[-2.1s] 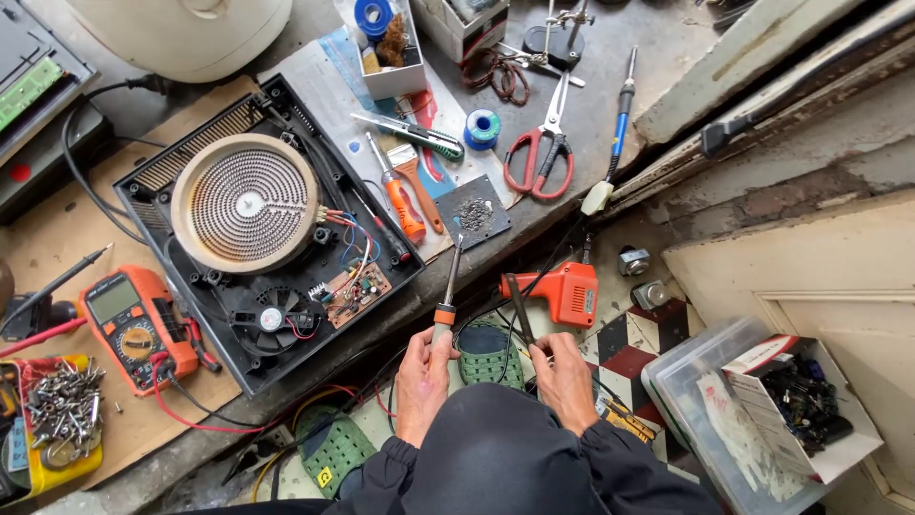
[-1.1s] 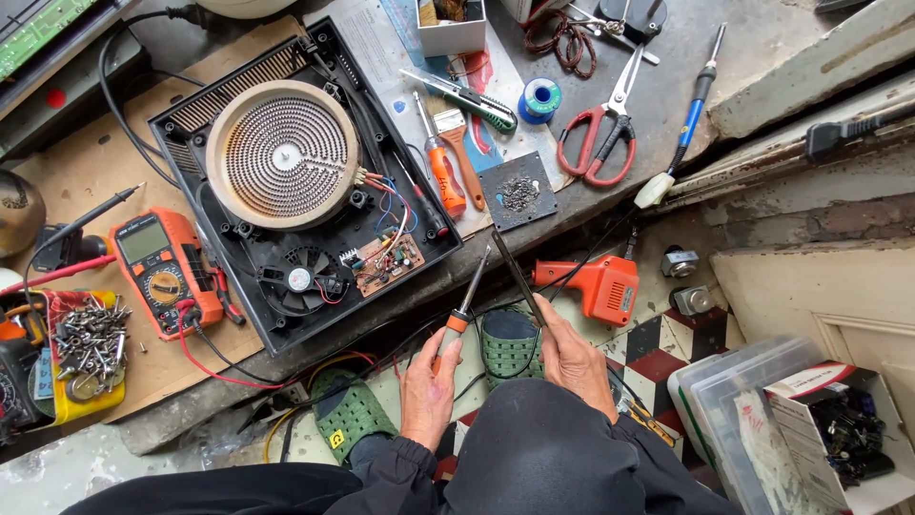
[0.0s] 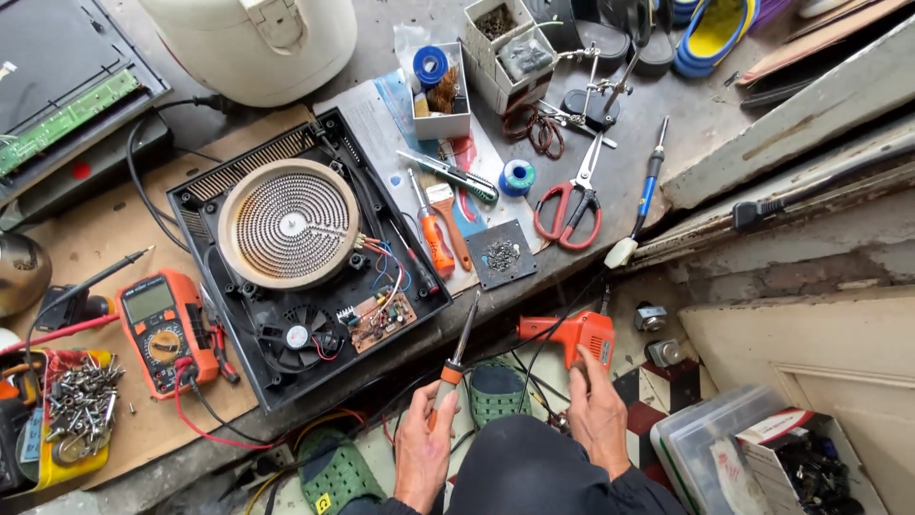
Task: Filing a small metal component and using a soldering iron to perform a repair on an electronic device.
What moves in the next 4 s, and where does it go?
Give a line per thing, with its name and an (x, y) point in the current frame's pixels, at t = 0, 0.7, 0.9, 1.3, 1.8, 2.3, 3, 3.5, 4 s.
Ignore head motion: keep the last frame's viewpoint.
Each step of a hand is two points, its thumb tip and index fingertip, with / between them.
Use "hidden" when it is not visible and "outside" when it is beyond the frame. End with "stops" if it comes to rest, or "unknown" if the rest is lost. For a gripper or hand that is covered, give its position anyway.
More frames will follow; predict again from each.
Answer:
orange and grey soldering iron: (450, 376) (433, 353) (439, 342) (431, 347) (455, 355) (435, 352) (437, 362) (431, 325) (429, 361)
flat metal file: (582, 372) (533, 364) stops
left hand: (453, 401)/(448, 390) (437, 376)/(438, 358) (443, 366)/(447, 353) (434, 369)/(440, 358) (459, 378)/(461, 366) (441, 361)/(453, 350) (428, 336)/(453, 334) (426, 323)/(454, 323) (416, 321)/(444, 343)
right hand: (575, 379)/(580, 348) (515, 249)/(504, 248) (481, 266)/(453, 264) (532, 250)/(508, 242) (468, 295)/(467, 266) (445, 331)/(436, 304) (510, 192)/(512, 191) (509, 195)/(513, 193) (506, 206)/(504, 209)

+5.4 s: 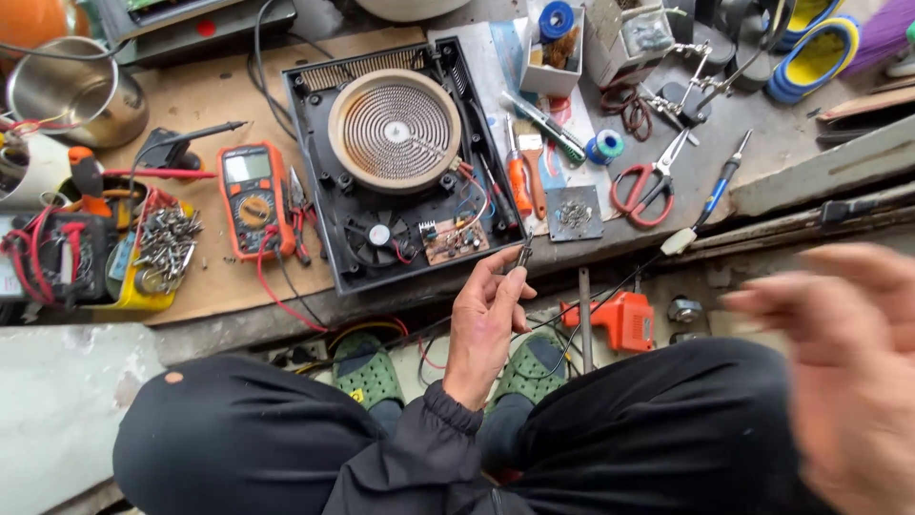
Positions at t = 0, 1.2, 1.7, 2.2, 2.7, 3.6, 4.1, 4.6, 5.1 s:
orange and grey soldering iron: (520, 265) (491, 355) (508, 336) (515, 336) (488, 357) (518, 334) (519, 334) (520, 333) (500, 366)
left hand: (519, 278)/(522, 253) (519, 343)/(524, 324) (514, 341)/(519, 318) (518, 341)/(519, 324) (515, 338)/(520, 330) (512, 326)/(516, 325) (512, 326)/(517, 328) (513, 326)/(517, 329) (507, 330)/(512, 336)
right hand: (819, 290)/(830, 247) (548, 319)/(546, 315) (550, 323)/(550, 307) (533, 326)/(533, 317) (530, 330)/(532, 329) (531, 333)/(528, 329) (531, 336)/(525, 341) stops

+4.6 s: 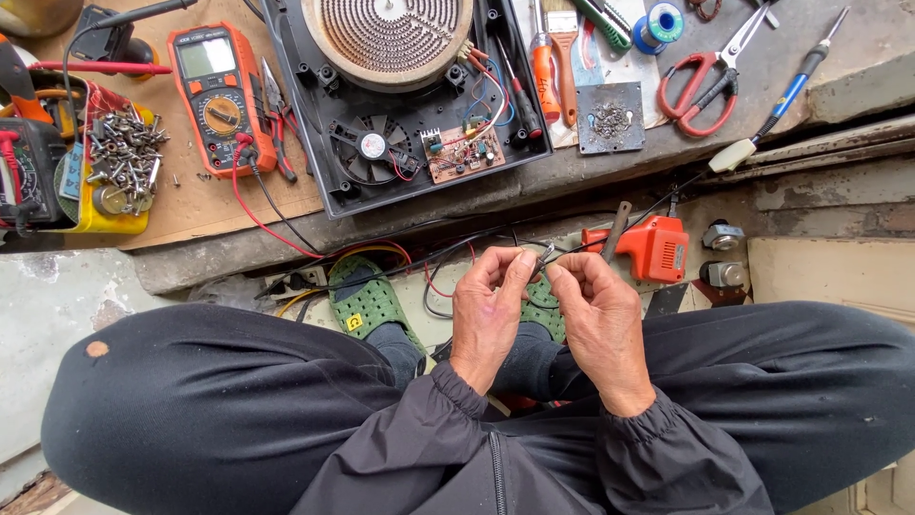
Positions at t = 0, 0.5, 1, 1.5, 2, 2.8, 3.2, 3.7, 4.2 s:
orange and grey soldering iron: (539, 265) (514, 302) (502, 333) (518, 310) (446, 325) (443, 336) (452, 339) (546, 320) (569, 293)
small thin piece of wire: (548, 250) (549, 253) (556, 253) (575, 285) (578, 287) (576, 295) (578, 294) (577, 297) (583, 288)
left hand: (531, 257)/(535, 259) (524, 262)/(529, 267) (524, 260)/(531, 263) (579, 300)/(576, 302) (572, 299)/(568, 307) (556, 288)/(552, 282) (559, 287)/(555, 285) (560, 288)/(560, 278) (562, 289)/(574, 281)
right hand: (553, 272)/(547, 277) (549, 274)/(539, 280) (563, 269)/(554, 274) (586, 278)/(586, 292) (589, 282)/(607, 289) (578, 313)/(583, 305) (583, 314)/(588, 311) (583, 310)/(581, 314) (586, 304)/(585, 306)

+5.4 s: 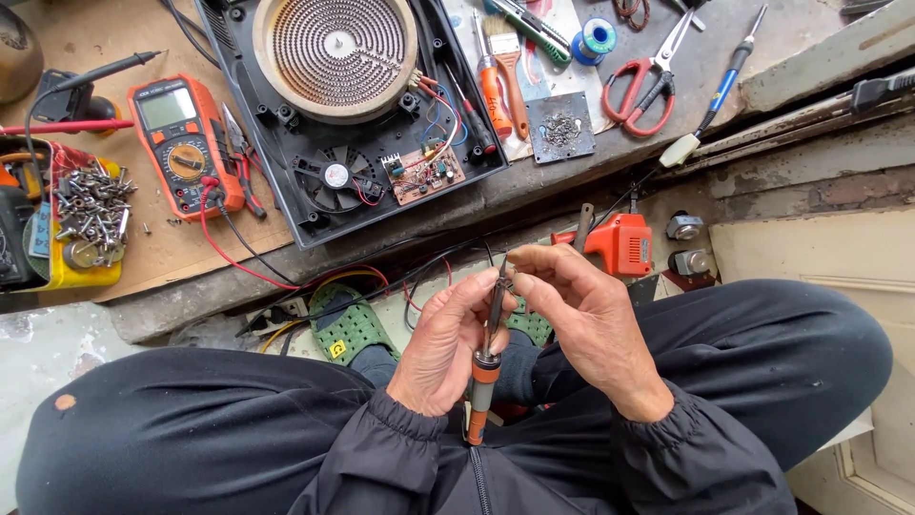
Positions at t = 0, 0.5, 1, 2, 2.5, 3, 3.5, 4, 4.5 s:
right hand: (514, 282)/(507, 257) (513, 293)/(502, 268) (517, 279)/(512, 289) (533, 298)/(534, 266) (512, 305)/(515, 274) (517, 286)/(515, 278) (516, 279)/(514, 278) (531, 270)/(517, 285) (529, 279)/(522, 288)

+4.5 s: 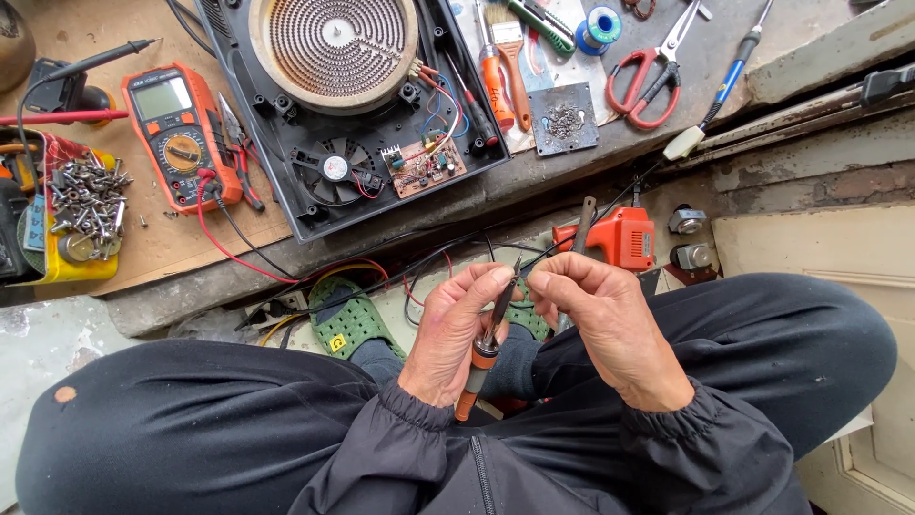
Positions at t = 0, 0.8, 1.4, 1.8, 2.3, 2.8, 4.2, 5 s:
orange and grey soldering iron: (483, 353) (480, 352) (484, 356) (483, 355) (480, 355) (480, 353) (478, 348) (498, 277)
right hand: (535, 276)/(527, 285) (526, 282)/(520, 276) (543, 272)/(533, 268) (525, 278)/(523, 266) (530, 278)/(520, 281) (526, 283)/(520, 267) (524, 279)/(523, 290) (527, 264)/(523, 274)

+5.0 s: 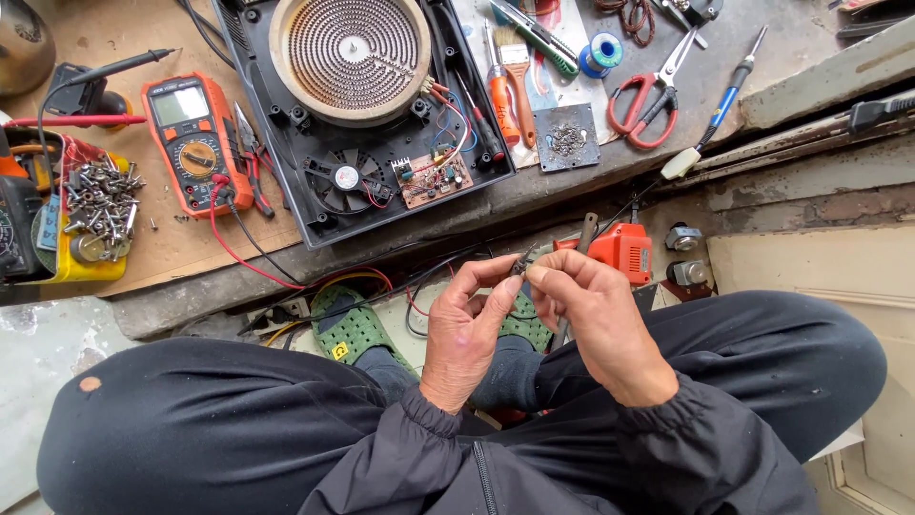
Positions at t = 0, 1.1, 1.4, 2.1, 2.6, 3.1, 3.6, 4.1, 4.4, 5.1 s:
orange and grey soldering iron: (508, 282) (501, 281) (501, 282) (484, 310) (505, 280) (507, 286) (513, 288) (507, 320) (502, 338) (508, 339)
right hand: (536, 269)/(532, 280) (520, 269)/(521, 257) (523, 267)/(520, 261) (541, 275)/(537, 278) (528, 276)/(530, 261) (530, 274)/(526, 275) (542, 281)/(529, 286) (536, 281)/(536, 271) (535, 281)/(532, 274) (552, 293)/(550, 269)

